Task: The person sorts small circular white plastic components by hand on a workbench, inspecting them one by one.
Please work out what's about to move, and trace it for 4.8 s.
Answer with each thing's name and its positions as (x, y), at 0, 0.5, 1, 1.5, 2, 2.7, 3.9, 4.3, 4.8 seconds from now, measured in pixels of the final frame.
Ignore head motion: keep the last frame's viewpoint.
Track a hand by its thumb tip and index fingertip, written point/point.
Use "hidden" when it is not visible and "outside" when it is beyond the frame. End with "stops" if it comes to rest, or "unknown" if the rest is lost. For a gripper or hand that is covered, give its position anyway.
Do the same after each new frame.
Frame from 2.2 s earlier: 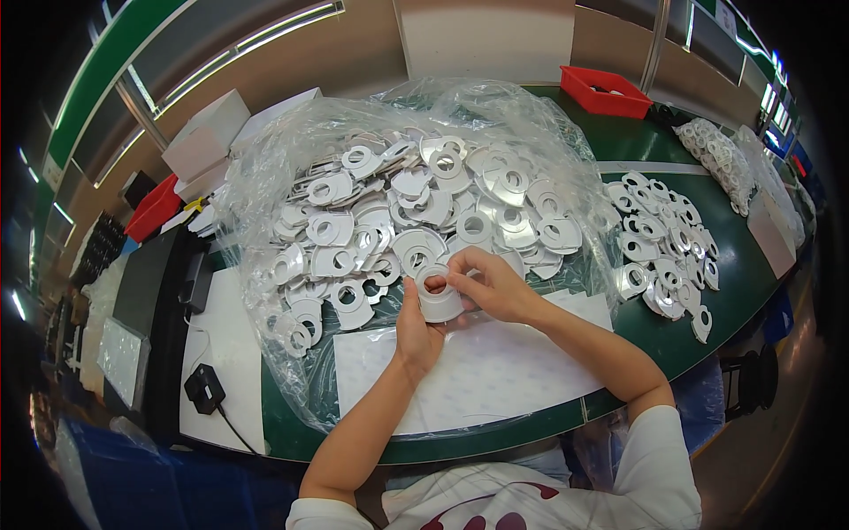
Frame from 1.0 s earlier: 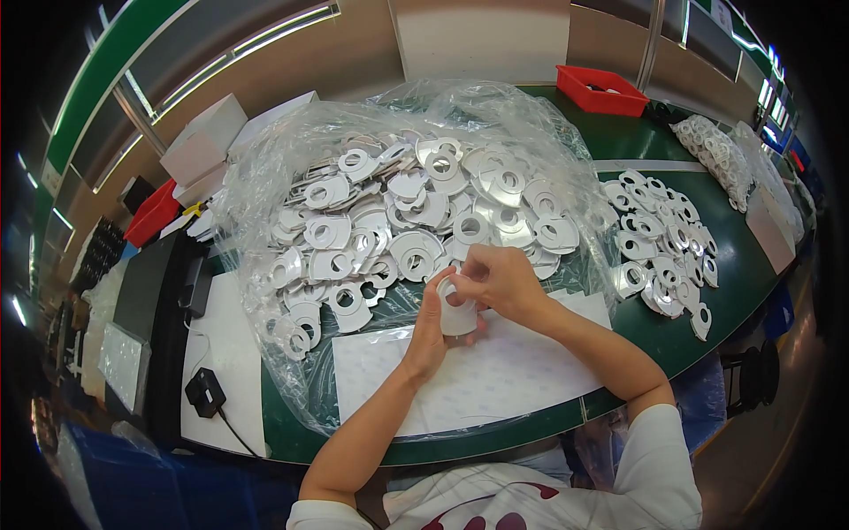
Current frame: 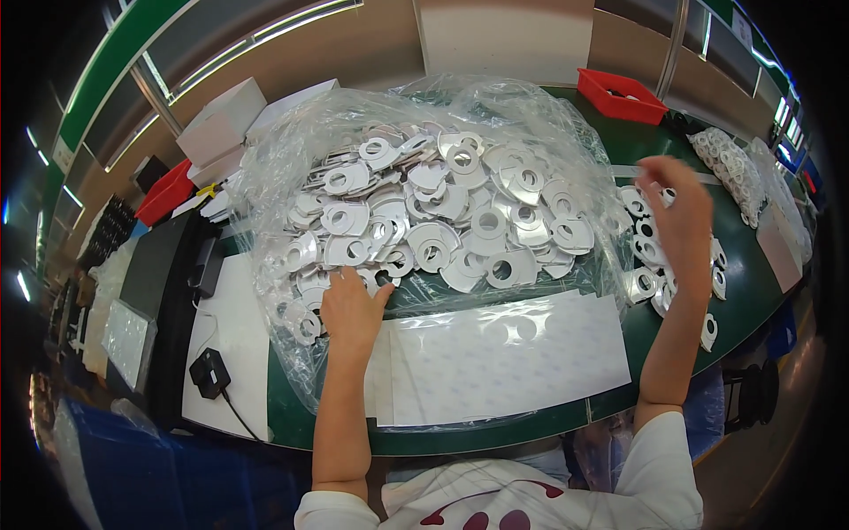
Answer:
white plastic plate with round hole: (363, 280) (399, 267) (470, 298) (473, 297) (468, 295) (469, 297) (480, 314) (480, 296) hidden
white plastic plate with round hole: (302, 325) (302, 325) (302, 325) (302, 325) (302, 325) (302, 325) (302, 325) (302, 325) (280, 318)
left hand: (383, 289)/(353, 285) (416, 287)/(385, 247) (447, 274)/(485, 277) (442, 275)/(485, 281) (435, 273)/(477, 281) (438, 272)/(478, 282) (438, 275)/(497, 298) (430, 265)/(491, 282) (302, 334)/(288, 336)
right hand: (643, 184)/(645, 170) (454, 407)/(451, 385) (468, 408)/(466, 395) (497, 316)/(497, 306) (480, 283)/(484, 285) (479, 282)/(485, 285) (481, 297)/(503, 282) (502, 269)/(505, 265) (649, 170)/(649, 158)

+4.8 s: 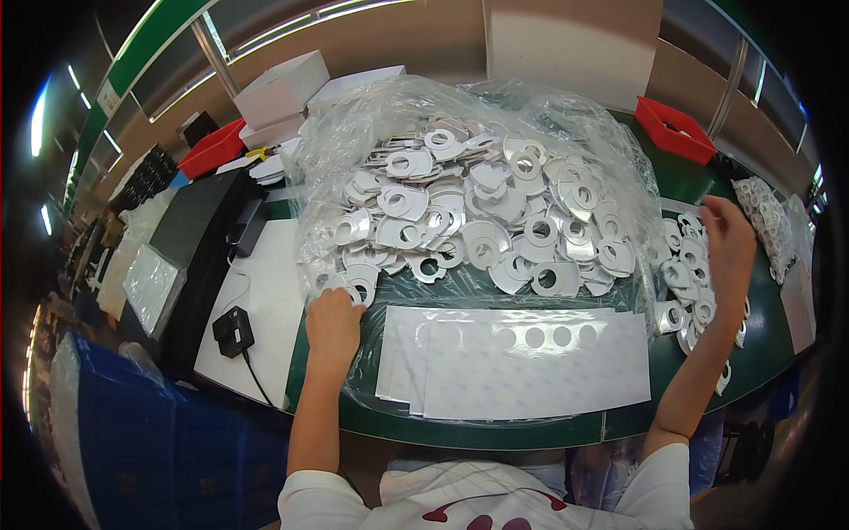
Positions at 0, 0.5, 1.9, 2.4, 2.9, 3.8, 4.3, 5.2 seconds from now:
white plastic plate with round hole: (341, 289) (365, 286) (495, 291) (499, 291) (498, 291) (510, 301) (515, 308) hidden
white plastic plate with round hole: (362, 281) (362, 281) (362, 281) (362, 281) (362, 281) (362, 281) (362, 281) (370, 262)
glossy white sheet of round stickers: (536, 364) (533, 366) (559, 363) stops
left hand: (363, 309)/(348, 308) (351, 285)/(342, 294) (468, 273)/(508, 278) (470, 272)/(510, 278) (470, 272)/(510, 278) (480, 274)/(527, 289) (483, 275)/(534, 295) (394, 279)/(382, 277)
right hand: (707, 212)/(708, 201) (485, 373)/(483, 357) (510, 276)/(512, 279) (511, 275)/(516, 281) (511, 277)/(516, 280) (518, 283)/(529, 282) (534, 294)/(542, 284) (501, 361)/(494, 346)

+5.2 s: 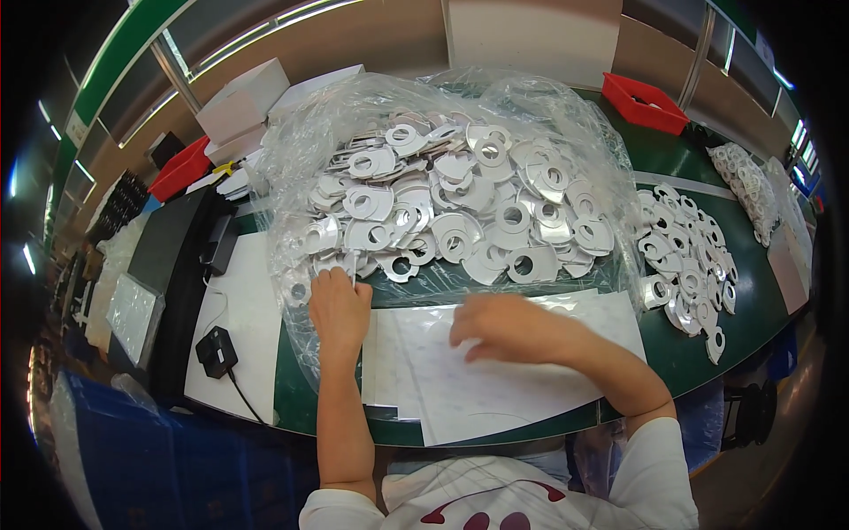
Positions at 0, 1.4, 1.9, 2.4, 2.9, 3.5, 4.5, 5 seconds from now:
white plastic plate with round hole: (334, 269) (453, 281) (457, 286) (456, 285) (455, 285) (459, 287) (466, 288) (481, 298)
left hand: (356, 285)/(344, 284) (425, 269)/(458, 267) (423, 268)/(462, 273) (421, 269)/(461, 273) (422, 268)/(459, 273) (431, 267)/(461, 275) (466, 287)/(470, 263) (484, 298)/(476, 260)
right hand: (474, 361)/(464, 346) (481, 289)/(482, 270) (469, 276)/(474, 262) (469, 275)/(476, 262) (469, 275)/(475, 264) (469, 276)/(478, 267) (488, 264)/(476, 255) (486, 272)/(495, 275)

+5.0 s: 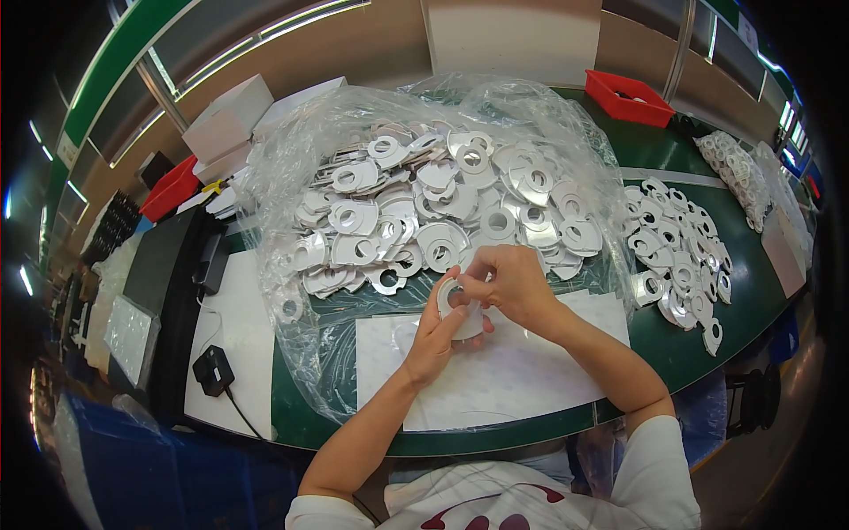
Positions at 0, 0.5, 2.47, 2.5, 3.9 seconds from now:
left hand: (464, 308)/(456, 269) (411, 288)/(466, 272) (414, 277)/(445, 286) (416, 278)/(445, 287) (399, 276)/(441, 285)
right hand: (464, 282)/(474, 284) (481, 307)/(497, 286) (449, 395)/(431, 370) (450, 396)/(432, 371) (446, 288)/(448, 289)

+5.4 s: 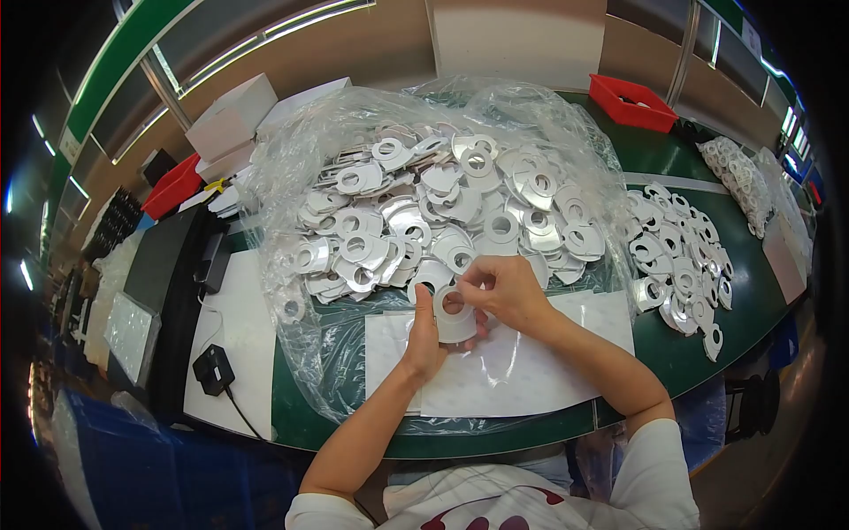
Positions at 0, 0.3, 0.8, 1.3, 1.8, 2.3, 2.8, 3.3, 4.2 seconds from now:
white plastic plate with round hole: (359, 248) (359, 248) (359, 248) (363, 250) (367, 254) (416, 287) (453, 301) (447, 301) (446, 302)
left hand: (414, 282)/(476, 298) (417, 283)/(480, 306) (420, 278)/(482, 301) (364, 270)/(360, 251) (361, 270)/(357, 246) (396, 268)/(405, 279) (424, 276)/(457, 289) (411, 275)/(461, 279) (411, 276)/(459, 283)
right hand: (464, 287)/(465, 290) (458, 305)/(483, 292) (480, 298)/(486, 293) (688, 156)/(696, 153) (422, 385)/(421, 365) (439, 391)/(432, 374) (445, 427)/(435, 419) (456, 281)/(464, 272) (455, 287)/(464, 280)

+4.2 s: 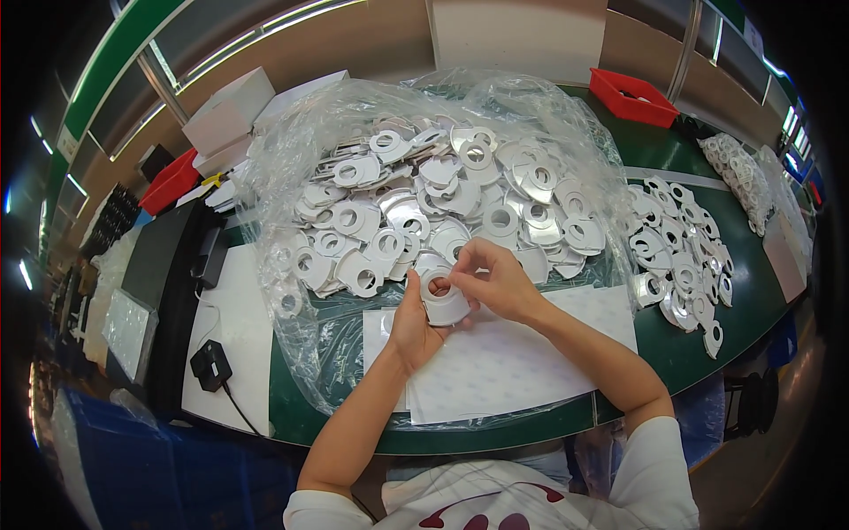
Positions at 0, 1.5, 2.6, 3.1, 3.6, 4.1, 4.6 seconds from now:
white plastic plate with round hole: (443, 295) (459, 311) hidden hidden hidden hidden hidden
white plastic plate with round hole: (359, 274) (359, 274) (352, 275) (343, 285) (361, 295) (369, 299) (388, 303)
left hand: (407, 269)/(457, 277) (416, 273)/(470, 278) (375, 296)/(362, 293) (333, 258)/(337, 276) (383, 303)/(364, 296) (381, 313)/(357, 312) (387, 328)/(380, 322)
right hand: (452, 281)/(462, 273) (456, 290)/(482, 281) (556, 203)/(549, 192) (412, 345)/(404, 332) (421, 352)/(412, 341) (424, 345)/(409, 332) (414, 343)/(415, 338)

